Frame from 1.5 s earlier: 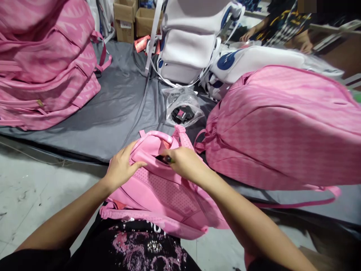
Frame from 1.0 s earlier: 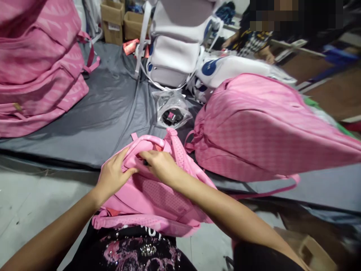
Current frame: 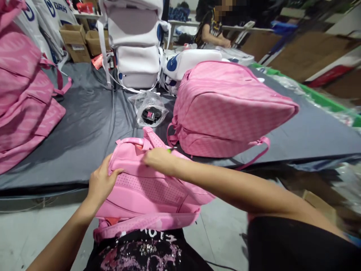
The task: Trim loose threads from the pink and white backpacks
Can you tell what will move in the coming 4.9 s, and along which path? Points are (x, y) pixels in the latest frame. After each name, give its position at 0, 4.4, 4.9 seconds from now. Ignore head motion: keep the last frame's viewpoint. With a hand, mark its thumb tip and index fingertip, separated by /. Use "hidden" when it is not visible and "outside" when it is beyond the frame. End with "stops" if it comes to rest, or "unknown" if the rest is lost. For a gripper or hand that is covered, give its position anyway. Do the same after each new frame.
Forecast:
pink checkered backpack: (149, 184) (213, 88) (213, 88)
pink checkered backpack: (7, 14) outside (36, 133)
green pen-shaped thread trimmer: (169, 151) hidden (164, 162)
left hand: (119, 167)/(113, 156) outside unknown

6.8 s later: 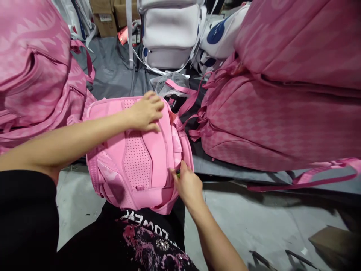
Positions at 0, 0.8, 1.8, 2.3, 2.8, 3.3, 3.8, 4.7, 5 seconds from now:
pink checkered backpack: (138, 153) (123, 140) (126, 135) (127, 135) (127, 137) (137, 150) (129, 180) (159, 182) (158, 176)
green pen-shaped thread trimmer: (178, 174) (193, 157) (187, 158) (186, 156) (186, 153) (189, 157) (178, 218) (173, 178) (172, 175)
left hand: (159, 128)/(154, 115) (163, 147)/(161, 148) (165, 150)/(166, 151) (166, 149)/(167, 149) (165, 147)/(163, 150) (164, 145)/(162, 140) (146, 173)/(143, 166) (160, 155)/(171, 122) (157, 155)/(181, 136)
right hand: (173, 166)/(180, 162) (181, 148)/(184, 151) (174, 149)/(176, 151) (173, 147)/(176, 150) (173, 146)/(175, 149) (174, 149)/(176, 150) (157, 185)/(153, 188) (161, 177)/(161, 160) (163, 171)/(161, 164)

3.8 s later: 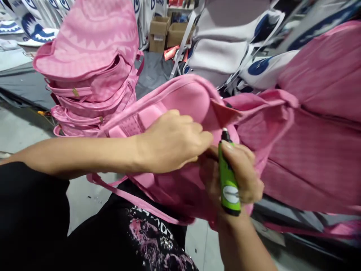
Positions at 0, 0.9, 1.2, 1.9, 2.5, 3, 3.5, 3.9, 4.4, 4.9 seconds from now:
pink checkered backpack: (183, 151) (186, 174) (184, 169) (183, 168) (181, 166) (179, 166) (178, 166) (179, 166) (182, 166) (188, 170)
green pen-shaped thread trimmer: (228, 175) (202, 172) (200, 171) (198, 163) (194, 162) (193, 162) (194, 163) (193, 162) (191, 162) (184, 158)
left hand: (198, 149)/(192, 146) (187, 154)/(208, 128) (184, 155)/(215, 141) (187, 150)/(205, 139) (186, 148)/(203, 139) (187, 149)/(203, 140) (187, 149)/(203, 139) (186, 149)/(204, 139) (176, 151)/(200, 130) (170, 146)/(199, 129)
right hand: (204, 160)/(222, 145) (191, 169)/(193, 155) (190, 166)/(191, 159) (190, 162)/(187, 159) (186, 161)/(185, 156) (185, 157)/(186, 156) (186, 157)/(186, 155) (185, 156)/(185, 154) (183, 155)/(183, 152) (178, 152)/(177, 150)

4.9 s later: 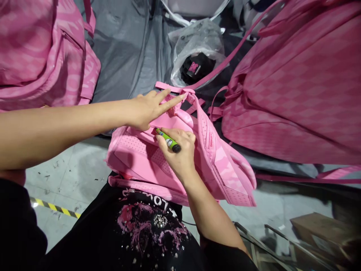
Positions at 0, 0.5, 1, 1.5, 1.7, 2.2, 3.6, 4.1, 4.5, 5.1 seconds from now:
pink checkered backpack: (175, 154) (177, 154) (175, 153) (174, 150) (175, 150) (174, 150) (158, 151) (156, 177) (155, 180) (157, 162)
green pen-shaped thread trimmer: (168, 141) (161, 139) (160, 138) (159, 138) (162, 139) (159, 138) (193, 66) (169, 135) (200, 122) (163, 137)
small black tag: hidden hidden hidden hidden hidden hidden hidden (157, 100) (174, 117) (154, 134)
left hand: (150, 126)/(185, 95) (148, 125)/(182, 95) (148, 125)/(182, 95) (150, 124)/(181, 95) (150, 124)/(183, 95) (151, 125)/(183, 96) (142, 118)/(179, 100) (162, 103)/(163, 101) (152, 132)/(154, 112) (138, 139)/(135, 123)
right hand: (158, 136)/(158, 132) (150, 137)/(151, 130) (151, 135)/(150, 129) (150, 134)/(149, 128) (151, 133)/(149, 128) (151, 133)/(150, 128) (197, 64)/(193, 67) (181, 125)/(159, 117) (196, 123)/(181, 116) (163, 134)/(162, 137)

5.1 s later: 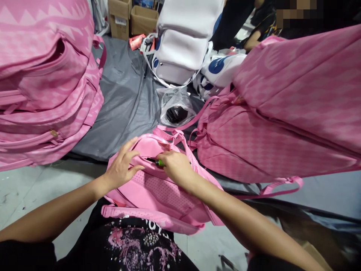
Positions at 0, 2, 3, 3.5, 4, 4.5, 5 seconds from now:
pink checkered backpack: (158, 184) hidden outside outside outside outside hidden
pink checkered backpack: (39, 45) (39, 45) outside (73, 124) (136, 183) (142, 162) (147, 153)
green pen-shaped thread trimmer: (159, 163) hidden hidden (192, 150) (186, 171) (196, 172) (171, 179)

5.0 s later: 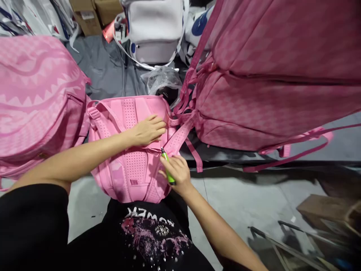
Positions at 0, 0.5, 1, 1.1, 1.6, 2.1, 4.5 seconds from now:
pink checkered backpack: (134, 147) (138, 147) (132, 142) (132, 142) (128, 139) (128, 136) (148, 160)
green pen-shaped thread trimmer: (168, 167) (164, 169) (183, 151) (183, 146) (176, 149) (175, 147) (172, 151)
left hand: (161, 140)/(160, 134) (155, 120)/(146, 113) (161, 147)/(159, 140) (161, 145)/(158, 139) (159, 146)/(156, 145) (159, 144)/(159, 146) (154, 153)/(154, 148)
right hand: (157, 170)/(154, 159) (162, 171)/(157, 163) (173, 145)/(174, 144) (175, 140)/(173, 141) (165, 143)/(167, 144) (163, 141)/(166, 143) (158, 151)/(159, 136)

